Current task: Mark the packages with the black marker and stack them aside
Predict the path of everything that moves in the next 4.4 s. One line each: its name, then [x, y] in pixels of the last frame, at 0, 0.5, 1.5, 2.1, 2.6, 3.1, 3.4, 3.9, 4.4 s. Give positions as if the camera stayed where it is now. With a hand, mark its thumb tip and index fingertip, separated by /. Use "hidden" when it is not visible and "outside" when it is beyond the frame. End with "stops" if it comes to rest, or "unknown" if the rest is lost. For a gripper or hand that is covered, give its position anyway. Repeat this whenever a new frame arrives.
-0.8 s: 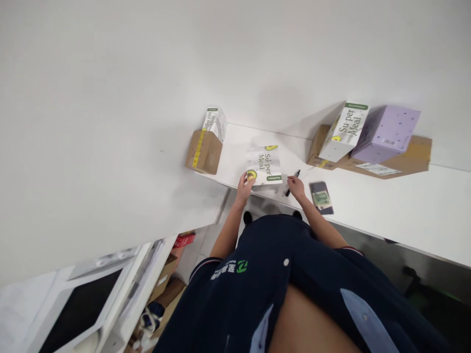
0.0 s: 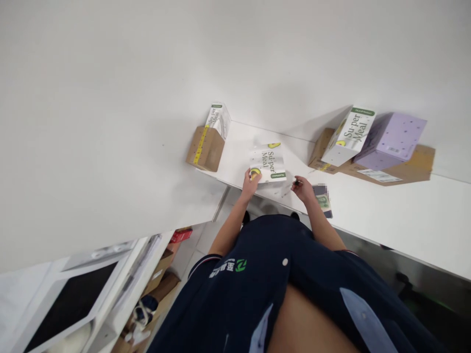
black marker: [294, 184] [303, 166] [287, 167] [284, 168] [286, 167] [303, 178] [297, 185] [292, 181] [292, 181]
right hand: [296, 177]/[295, 178] [297, 162]/[297, 164] [271, 168]/[272, 170] [268, 171]/[270, 172] [268, 170]/[271, 171] [299, 176]/[297, 171] [296, 190]/[292, 182] [303, 194]/[311, 183] [313, 211]/[327, 199]

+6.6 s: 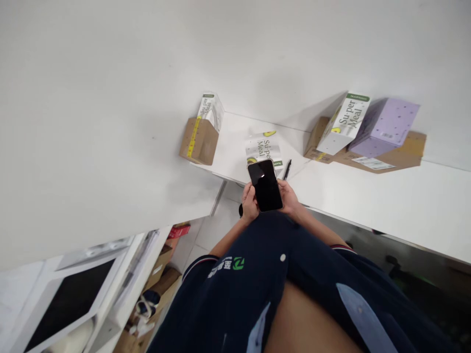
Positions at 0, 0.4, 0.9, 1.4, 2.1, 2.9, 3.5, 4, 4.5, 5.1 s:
large white Super Meal box: [263, 150] [263, 150] [263, 150] [263, 154] [263, 161] [239, 153] [228, 117] stops
smartphone: [265, 185] [261, 184] [277, 184] [330, 186] [334, 196] stops
slim white Super Meal box: [344, 123] [344, 123] [344, 123] [344, 123] [344, 123] [344, 123] [344, 123] [344, 121] [317, 132] [260, 169]
left hand: [255, 185]/[256, 185] [250, 182]/[253, 185] [257, 185]/[264, 184] [270, 180]/[265, 169] [266, 182]/[261, 171] [253, 183]/[242, 173] [239, 135]/[230, 126] [240, 147]/[232, 134] [258, 187]/[257, 182] [254, 179]/[250, 176]
right hand: [273, 178]/[262, 181] [268, 176]/[255, 181] [284, 178]/[267, 183] [323, 188]/[335, 186] [291, 173]/[289, 170] [258, 182]/[256, 175] [293, 189]/[293, 187] [323, 138]/[349, 124] [329, 144]/[334, 138] [272, 178]/[274, 172]

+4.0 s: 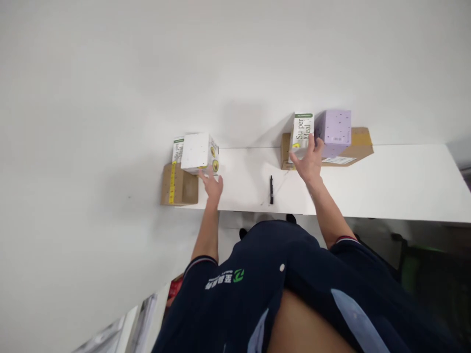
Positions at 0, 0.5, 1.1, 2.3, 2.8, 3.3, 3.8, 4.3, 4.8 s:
slim white Super Meal box: [302, 134] [283, 149] [246, 194] [248, 191] [252, 194] stops
left hand: [221, 178]/[211, 168] [250, 210]/[248, 205] [243, 205]/[240, 201] [245, 205]/[240, 200] [238, 200]/[240, 199] [241, 206]/[238, 199] [244, 210]/[239, 201] [246, 208]/[240, 199] [257, 216]/[249, 201]
right hand: [291, 151]/[307, 135] [298, 155]/[301, 149] [260, 198]/[261, 191] [258, 191]/[261, 183] [268, 183]/[265, 185] unknown

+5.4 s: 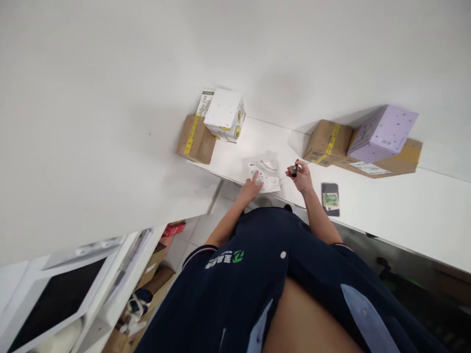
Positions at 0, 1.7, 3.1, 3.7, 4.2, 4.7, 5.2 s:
black marker: [296, 169] hidden [287, 174] stops
smartphone: [330, 199] [330, 199] [328, 197] [295, 181] [264, 179] [267, 183] [265, 179]
slim white Super Meal box: [263, 175] [259, 173] [264, 175] [261, 170] [260, 156] stops
left hand: [263, 183]/[257, 172] [262, 181]/[257, 172] [262, 194]/[255, 181] [257, 186]/[253, 173] [253, 179]/[260, 181] [256, 181]/[261, 184] [252, 180]/[258, 183]

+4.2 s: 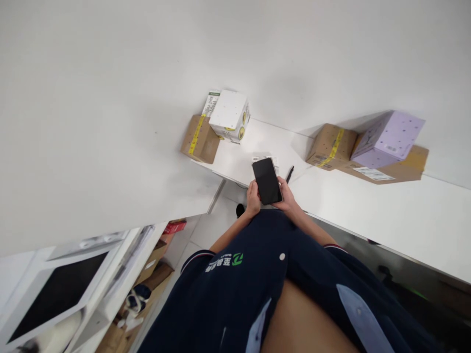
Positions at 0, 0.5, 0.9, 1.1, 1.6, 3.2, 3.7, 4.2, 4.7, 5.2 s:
smartphone: [266, 180] [270, 184] [268, 181] [267, 181] [267, 181] [320, 196] stops
slim white Super Meal box: [265, 159] [265, 159] [265, 159] [265, 159] hidden [265, 171] [264, 165] [249, 129] stops
purple patterned box: [389, 138] [389, 138] [389, 138] [389, 138] [389, 138] [389, 138] [389, 138] [389, 138] [389, 137] [312, 149]
left hand: [256, 180]/[262, 183] [259, 182]/[263, 185] [255, 181]/[260, 184] [254, 180]/[260, 184] [253, 180]/[259, 184] [256, 177]/[254, 176] [258, 174]/[251, 166] [249, 146]/[240, 135] [259, 173]/[256, 165] [251, 181]/[251, 178]
right hand: [274, 176]/[266, 179] [277, 178]/[268, 181] [275, 175]/[266, 178] [274, 174]/[266, 177] [273, 173]/[261, 175] [282, 180]/[283, 176] [271, 177]/[270, 175] [297, 183]/[297, 181] [364, 145]/[397, 141] [326, 162]/[321, 155]

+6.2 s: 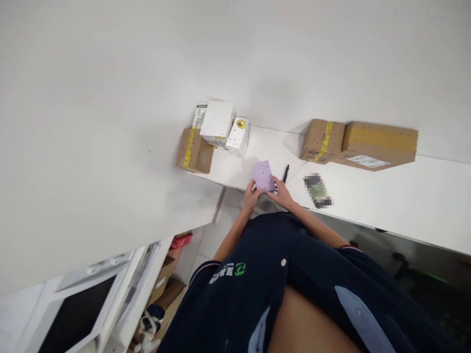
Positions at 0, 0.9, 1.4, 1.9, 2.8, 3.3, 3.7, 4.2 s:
purple patterned box: [263, 176] [258, 178] [264, 179] [260, 181] [262, 186] [259, 178] [261, 179] [259, 183]
left hand: [261, 187]/[254, 178] [263, 191]/[244, 172] [269, 187]/[258, 169] [265, 193]/[249, 177] [257, 200]/[252, 181] [244, 180]/[246, 182] [247, 182]/[247, 180] [259, 200]/[265, 197]
right hand: [265, 192]/[271, 176] [267, 173]/[270, 167] [272, 177]/[269, 177] [272, 176]/[270, 174] [271, 178]/[271, 180] [284, 170]/[278, 173] [280, 169]/[274, 171] [277, 171]/[272, 177]

